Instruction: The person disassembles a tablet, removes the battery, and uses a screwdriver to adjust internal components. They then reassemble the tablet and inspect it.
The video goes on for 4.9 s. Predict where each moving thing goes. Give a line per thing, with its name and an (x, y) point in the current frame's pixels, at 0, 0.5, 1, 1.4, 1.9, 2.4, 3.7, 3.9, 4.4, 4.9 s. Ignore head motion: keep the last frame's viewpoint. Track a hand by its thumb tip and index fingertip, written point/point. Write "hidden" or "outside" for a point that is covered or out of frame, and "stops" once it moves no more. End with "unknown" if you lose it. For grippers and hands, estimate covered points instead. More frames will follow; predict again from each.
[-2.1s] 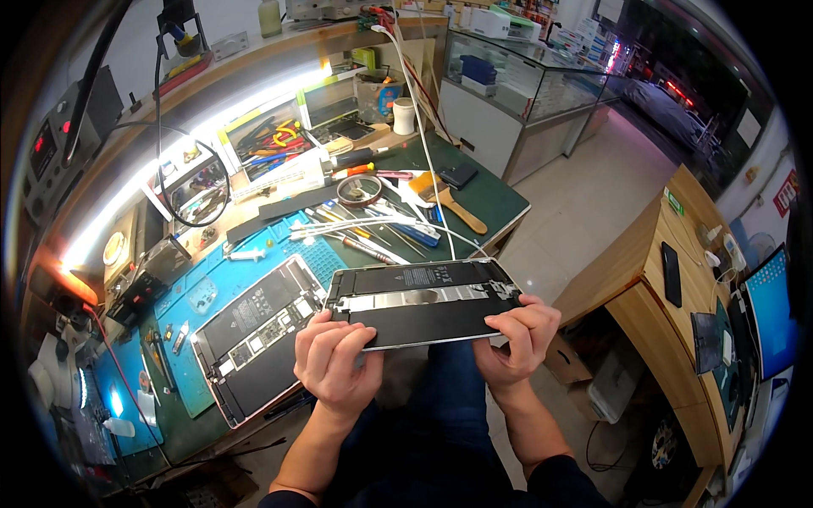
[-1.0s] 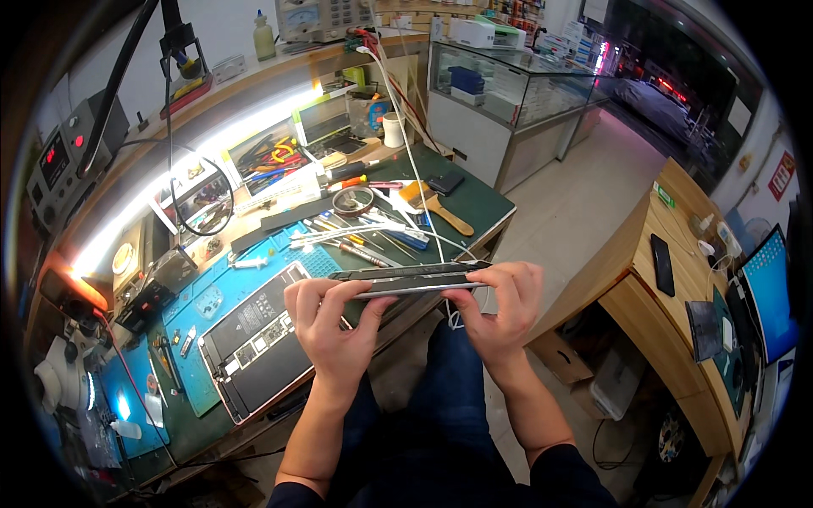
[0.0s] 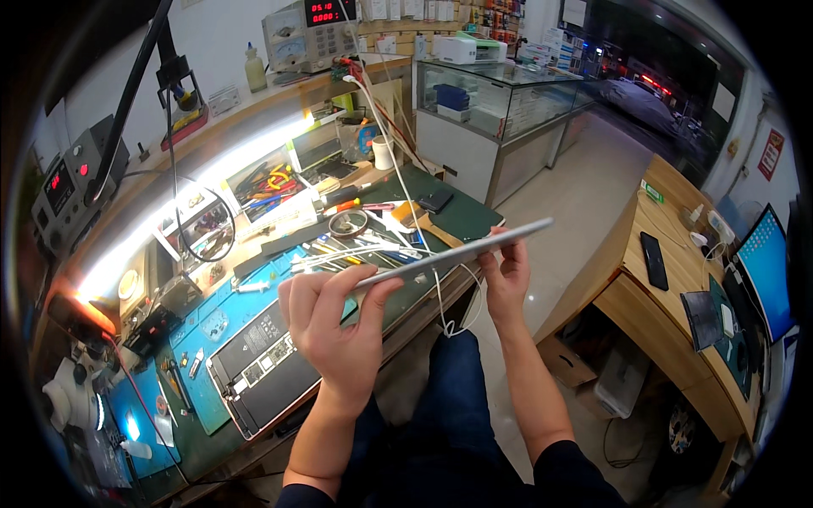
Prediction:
silver tablet housing with exposed battery: (438, 258) (451, 248) (470, 290) (458, 299) (502, 334) (488, 327) (491, 337) (491, 337) (500, 332) (499, 333)
left hand: (388, 283)/(367, 269) (387, 315)/(382, 275) (472, 376)/(460, 332) (468, 357)/(453, 300) (513, 387)/(511, 307) (499, 392)/(502, 303) (488, 408)/(507, 310) (487, 412)/(506, 315) (511, 406)/(484, 293) (513, 399)/(484, 288)
right hand: (477, 253)/(496, 223) (492, 230)/(482, 213) (479, 259)/(465, 239) (480, 262)/(466, 242) (532, 218)/(497, 235) (515, 220)/(492, 240) (514, 222)/(498, 246) (514, 222)/(498, 246) (526, 220)/(499, 241) (527, 224)/(496, 240)

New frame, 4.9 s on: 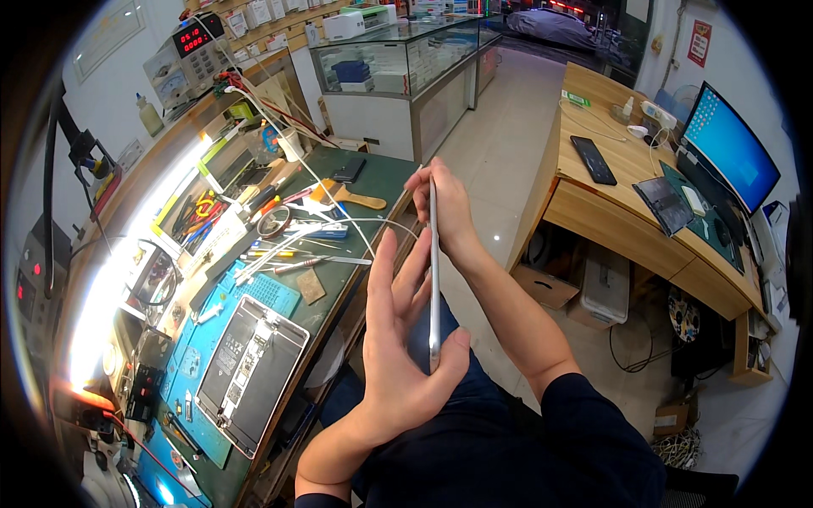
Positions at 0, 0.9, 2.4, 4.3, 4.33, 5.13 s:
silver tablet housing with exposed battery: (434, 273) (446, 368) (448, 384) (452, 394) stops
left hand: (461, 335)/(386, 231) (444, 421)/(434, 358) (429, 413)/(443, 394) (442, 415)/(449, 402) (444, 415)/(450, 402) (449, 412)/(449, 403)
right hand: (436, 160)/(411, 186) (465, 269)/(462, 291) (475, 401)/(461, 392) (479, 401)/(465, 396) stops

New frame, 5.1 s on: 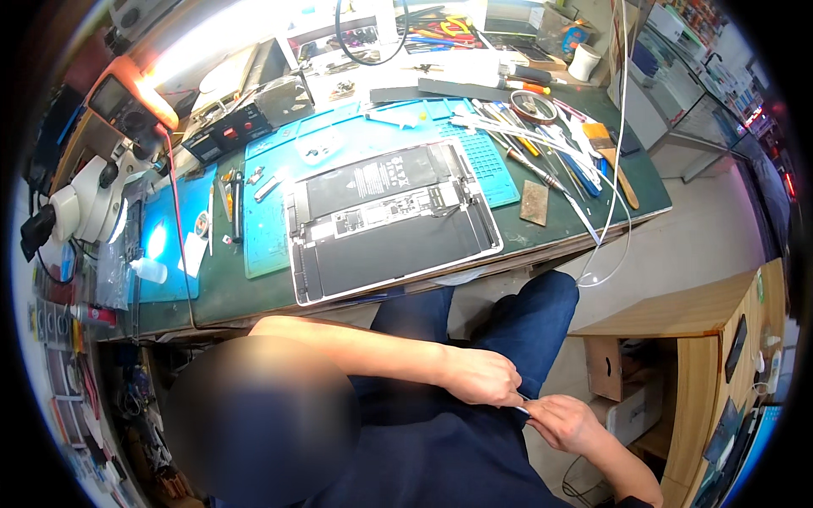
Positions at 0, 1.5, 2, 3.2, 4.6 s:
silver tablet housing with exposed battery: (521, 403) (599, 323) (614, 309) (622, 170) (606, 147)
left hand: (502, 410)/(507, 401) (606, 400)/(631, 314) (580, 361)/(615, 337) (390, 362)/(397, 351) (295, 258)/(286, 222)
right hand: (530, 423)/(527, 409) (623, 299)/(598, 294) (632, 317)/(608, 297) (652, 161)/(645, 156) (538, 198)/(528, 186)

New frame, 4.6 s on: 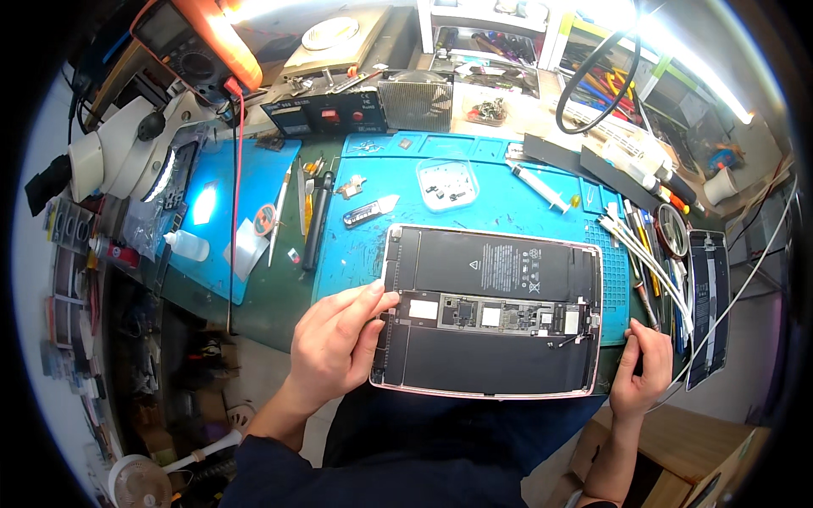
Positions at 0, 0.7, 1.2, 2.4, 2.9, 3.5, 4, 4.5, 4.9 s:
left hand: (377, 317)/(383, 282) (378, 318)/(390, 285) (358, 306)/(361, 274) (389, 318)/(392, 290) (401, 337)/(405, 297) (396, 335)/(402, 298) (389, 322)/(390, 285) (372, 309)/(379, 283) (373, 314)/(392, 293)

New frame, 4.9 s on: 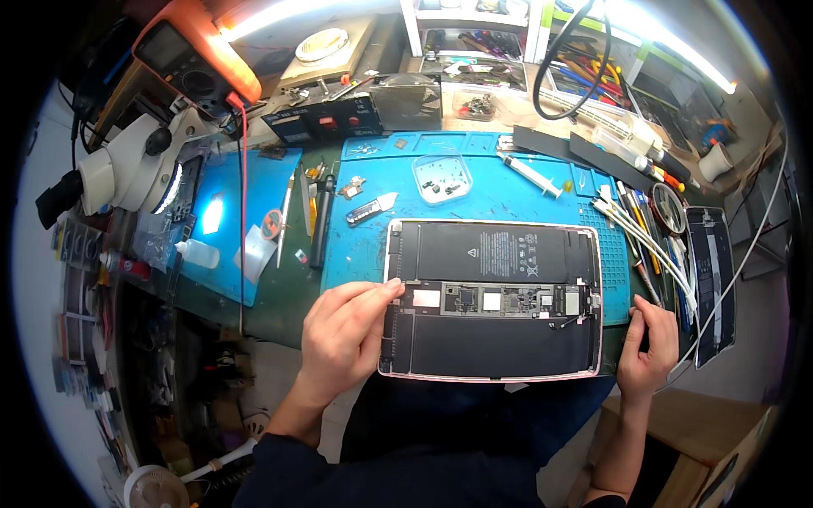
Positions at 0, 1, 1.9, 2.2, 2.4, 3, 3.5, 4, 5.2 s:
left hand: (378, 307)/(395, 285) (374, 307)/(395, 285) (373, 307)/(393, 288) (374, 305)/(393, 288) (373, 306)/(392, 287) (369, 307)/(386, 289) (368, 304)/(384, 287) (362, 305)/(379, 286) (358, 296)/(369, 270)
right hand: (640, 313)/(640, 300) (636, 315)/(637, 302) (634, 316)/(636, 303) (635, 316)/(637, 303) (634, 316)/(636, 302) (632, 316)/(635, 303) (632, 315)/(634, 302) (639, 322)/(645, 298) (724, 366)/(729, 353)

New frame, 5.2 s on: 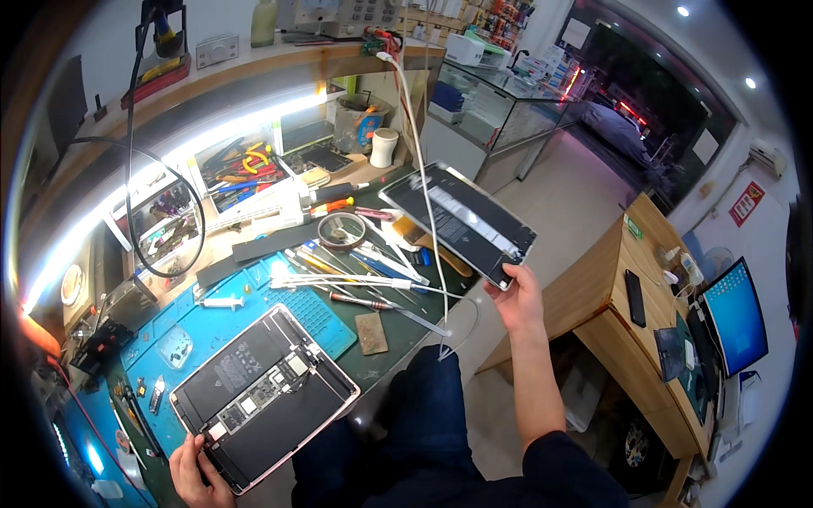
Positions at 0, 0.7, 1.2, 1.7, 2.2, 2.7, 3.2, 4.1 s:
silver tablet housing with exposed battery: (460, 222) (560, 341) (522, 414) (501, 415) (497, 416) stops
left hand: (196, 457)/(186, 435) (422, 436)/(422, 410) (470, 419)/(474, 399) (451, 418)/(456, 397) (454, 422)/(458, 404) (449, 423)/(458, 408) (458, 427)/(464, 409) (446, 422)/(453, 411)
right hand: (510, 266)/(505, 254) (530, 418)/(481, 386) (501, 458)/(465, 465) (526, 435)/(523, 420) (516, 420)/(531, 406) (533, 414)/(529, 403) (534, 410)/(525, 404) (527, 413)/(519, 403)

